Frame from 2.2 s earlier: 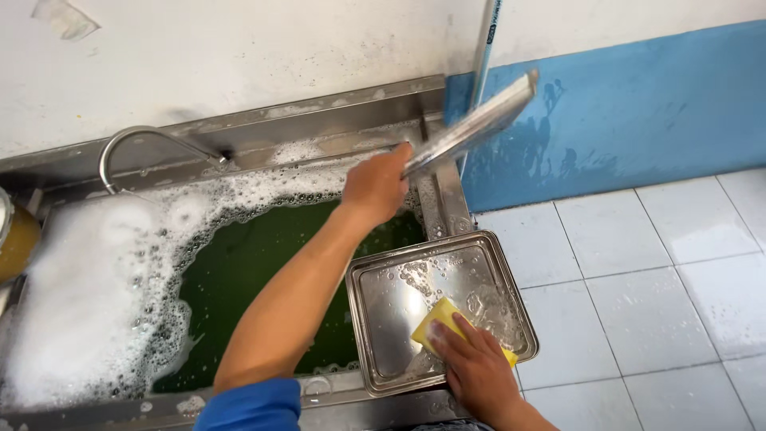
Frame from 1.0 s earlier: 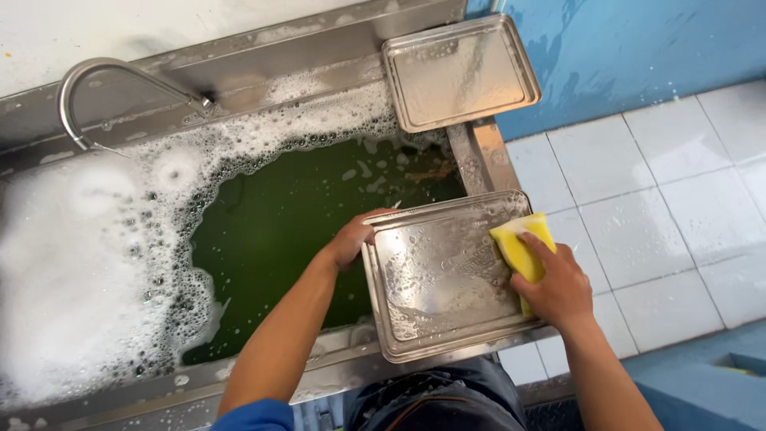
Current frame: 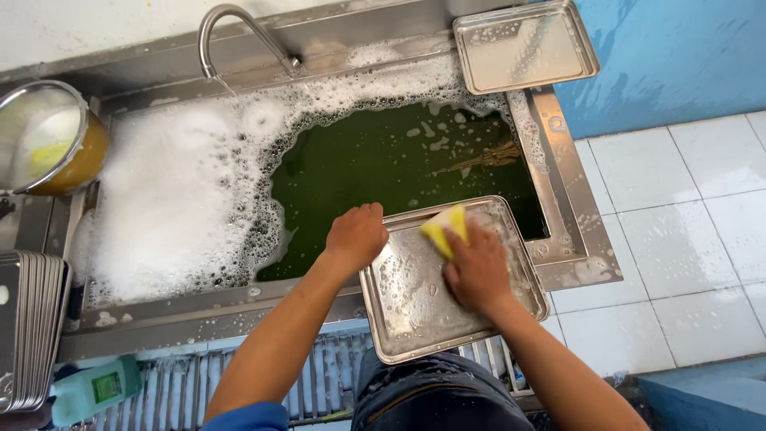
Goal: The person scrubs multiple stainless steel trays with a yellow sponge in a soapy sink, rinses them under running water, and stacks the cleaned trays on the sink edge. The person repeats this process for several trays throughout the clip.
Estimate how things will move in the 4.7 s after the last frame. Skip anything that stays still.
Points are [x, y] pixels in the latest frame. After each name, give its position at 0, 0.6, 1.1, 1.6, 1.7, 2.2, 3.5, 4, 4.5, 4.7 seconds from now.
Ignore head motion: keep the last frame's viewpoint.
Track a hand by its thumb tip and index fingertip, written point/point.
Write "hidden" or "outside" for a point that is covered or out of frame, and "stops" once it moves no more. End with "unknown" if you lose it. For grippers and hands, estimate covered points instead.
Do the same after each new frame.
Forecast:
yellow sponge: [448, 232] [518, 264] [549, 283] [576, 300] [597, 298] [628, 163] [565, 193] [757, 222] [578, 171] [537, 223]
stack of steel trays: [452, 283] [440, 300] [458, 220] [490, 275] [513, 296] [561, 266] stops
steel tray: [452, 278] [407, 203] [462, 230] [533, 218] [555, 208] [572, 208] outside stops
steel tray: hidden hidden hidden hidden hidden hidden [554, 237] [593, 174] [569, 211] [589, 71]
left hand: [377, 229]/[372, 223] [324, 172]/[311, 171] [393, 298]/[413, 280] [469, 199]/[463, 161] [483, 203]/[480, 170] [500, 200]/[489, 183] [531, 179]/[523, 173] [589, 265]/[599, 241] [544, 157]/[509, 166] [529, 82]/[499, 74]
right hand: [453, 262]/[451, 228] [511, 271]/[521, 242] [515, 294]/[519, 274] [570, 328]/[567, 302] [593, 322]/[593, 299] [621, 196]/[622, 155] [553, 228]/[547, 191] [746, 234]/[760, 207] [567, 212]/[561, 174] [556, 256]/[537, 228]

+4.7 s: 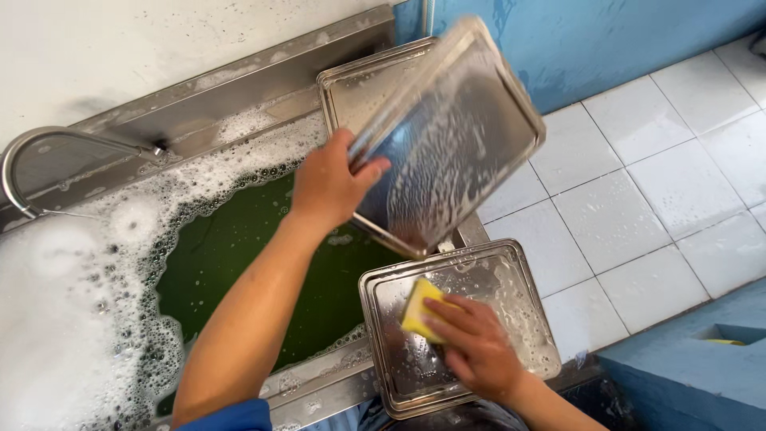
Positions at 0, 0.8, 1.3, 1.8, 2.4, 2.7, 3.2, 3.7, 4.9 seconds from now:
yellow sponge: [426, 310] [540, 307] [428, 202] [393, 195] [403, 190] [413, 192] [475, 260] [427, 344] [557, 290]
stack of steel trays: [458, 327] [455, 332] [332, 261] [295, 273] [300, 275] [309, 272] [461, 317] [481, 316] [465, 319]
steel tray: [445, 141] [387, 108] stops
steel tray: hidden hidden hidden hidden hidden hidden [461, 310] [479, 307] [463, 314]
left hand: [383, 168]/[353, 160] [380, 313]/[383, 302] [288, 309]/[254, 266] [265, 326]/[217, 285] [270, 333]/[218, 295] [272, 335]/[219, 290] [379, 300]/[377, 274] [400, 266]/[396, 260] [393, 274]/[394, 264]
right hand: [449, 343]/[424, 319] [530, 304]/[542, 264] [418, 214]/[417, 164] [381, 205]/[382, 157] [389, 201]/[397, 147] [396, 200]/[408, 146] [442, 284]/[455, 237] [412, 359]/[396, 310] [550, 289]/[551, 262]

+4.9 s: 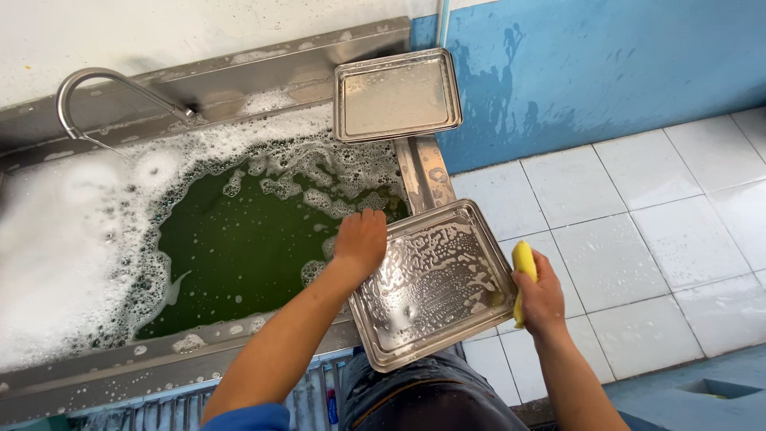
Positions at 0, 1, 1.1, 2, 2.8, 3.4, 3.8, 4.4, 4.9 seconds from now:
yellow sponge: [524, 278] [425, 266] [449, 242] [380, 284] [401, 288] [525, 309] [479, 265] [449, 223] [469, 222]
stack of steel trays: [433, 289] [392, 286] stops
steel tray: [432, 284] [398, 286] [396, 292] [407, 83] [393, 97] stops
steel tray: hidden hidden hidden [414, 284] [427, 276] [403, 230] [418, 239] [423, 250] [429, 251]
left hand: [374, 236]/[377, 228] [386, 234]/[376, 219] [387, 223]/[374, 221] [369, 137]/[383, 131] [396, 224]/[393, 214] [377, 191]/[375, 177] [405, 292]/[410, 256] [405, 193]/[391, 177] [430, 277]/[429, 258]
right hand: [517, 274]/[523, 253] [413, 292]/[409, 256] [418, 258]/[423, 226] [373, 305]/[368, 278] [371, 305]/[370, 275] [523, 309]/[542, 284] [473, 281]/[489, 249] [441, 246]/[442, 218] [458, 241]/[458, 217]

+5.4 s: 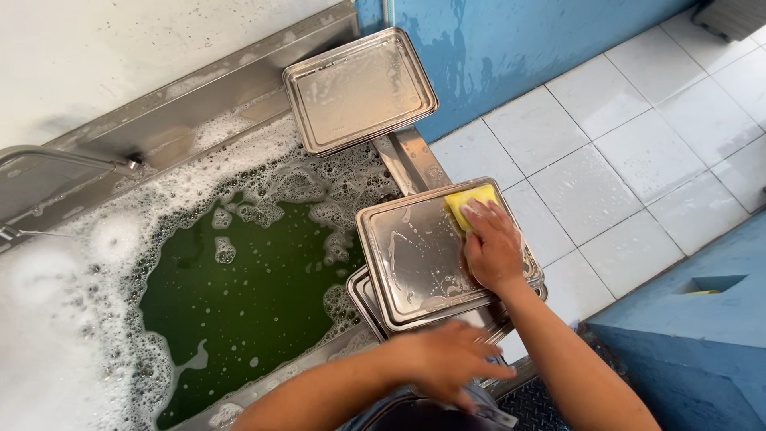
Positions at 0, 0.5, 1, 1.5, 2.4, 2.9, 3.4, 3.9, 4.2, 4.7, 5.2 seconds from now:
yellow sponge: [476, 208] [520, 186] [440, 287] [488, 287] [515, 248] [582, 221] [471, 213] [445, 277] [392, 313] [405, 331] [524, 298]
steel tray: [445, 254] [445, 247] [353, 84] [364, 94] [364, 94] [364, 94] [364, 94] [364, 94] hidden hidden hidden
steel tray: hidden hidden [446, 295] [450, 300] [441, 288] [431, 260] [432, 266] [449, 165] [376, 87] [363, 94] [363, 94]
left hand: [481, 394]/[509, 369] [404, 191]/[388, 212] [343, 142]/[349, 126] [392, 261]/[392, 253] [361, 284]/[334, 264] [414, 329]/[419, 318] [378, 243]/[359, 239] [376, 179]/[361, 176] [353, 140]/[345, 130] [394, 251]/[392, 237] [402, 245]/[387, 229]
right hand: [473, 233]/[464, 209] [509, 226]/[503, 193] [444, 320]/[426, 291] [484, 330]/[473, 297] [490, 241]/[494, 220] [555, 191]/[585, 175] [454, 235]/[465, 201] [444, 305]/[441, 278] [401, 336]/[389, 311] [412, 354]/[398, 342] [523, 304]/[515, 278]

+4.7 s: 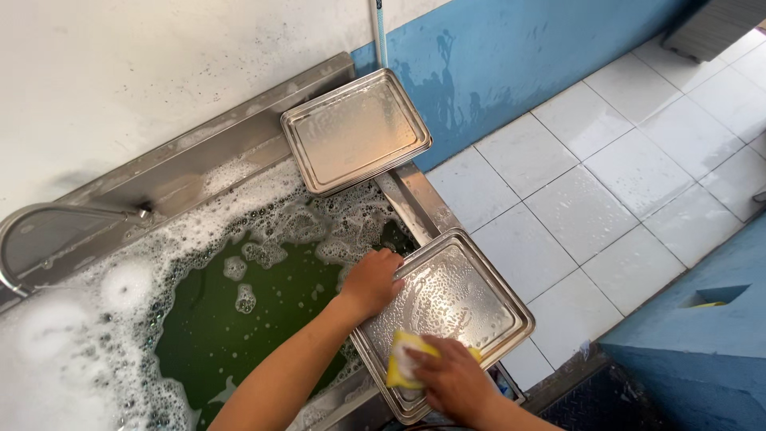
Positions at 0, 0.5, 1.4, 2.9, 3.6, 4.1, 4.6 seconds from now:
yellow sponge: [415, 360] [531, 320] [494, 319] [494, 254] [414, 351] [456, 274] [414, 273]
steel tray: [442, 324] [449, 322] [455, 293] [443, 294] [458, 244] [359, 134] [355, 125]
steel tray: hidden hidden hidden hidden [442, 335] [442, 335] [442, 313]
left hand: [399, 279]/[396, 265] [407, 274]/[390, 259] [452, 311]/[438, 268] [490, 336]/[485, 322] [408, 240]/[385, 245] [351, 186]/[356, 177] [390, 271]/[389, 269]
right hand: [423, 384]/[409, 373] [531, 325]/[520, 300] [504, 315]/[498, 292] [484, 287]/[479, 264] [431, 380]/[420, 371] [441, 322]/[429, 291] [419, 313]/[411, 292]

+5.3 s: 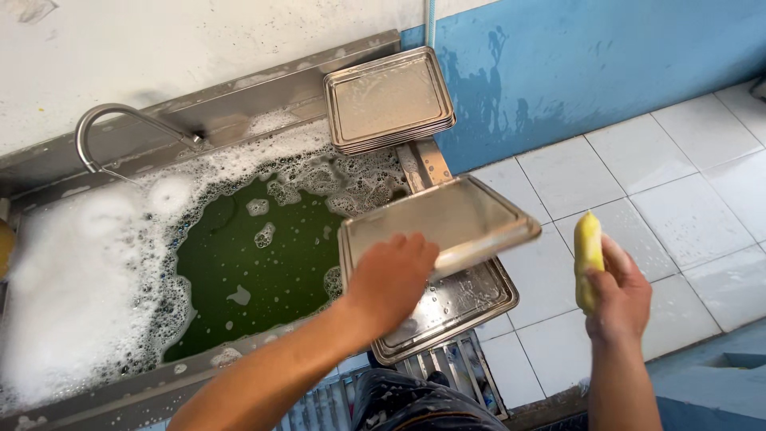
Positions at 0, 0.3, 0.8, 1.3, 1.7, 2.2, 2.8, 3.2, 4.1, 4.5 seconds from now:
yellow sponge: [588, 259] [414, 301] [375, 330] [410, 292] [383, 305] [505, 283] [439, 295] [438, 216] [456, 225] [470, 279]
steel tray: [437, 235] [432, 255] [437, 245] [386, 103] [384, 106] [384, 106] [384, 106] [384, 106] hidden hidden
steel tray: hidden hidden hidden [428, 287] [427, 288] [429, 291] [425, 264] [424, 267] [385, 102] [385, 102]
left hand: [414, 277]/[422, 261] [401, 258]/[380, 220] [382, 201]/[366, 217] [353, 138]/[358, 126] [386, 247]/[384, 240] [393, 247]/[387, 234] [419, 261]/[406, 232] [388, 209]/[376, 227] [396, 219]/[393, 213] [397, 255]/[400, 247]
right hand: [584, 269]/[593, 238] [414, 340]/[401, 311] [386, 356]/[366, 340] [418, 327]/[401, 302] [381, 334]/[367, 320] [509, 303]/[508, 273] [452, 325]/[441, 302] [427, 250]/[416, 229] [422, 271]/[436, 233] [467, 317]/[456, 291]

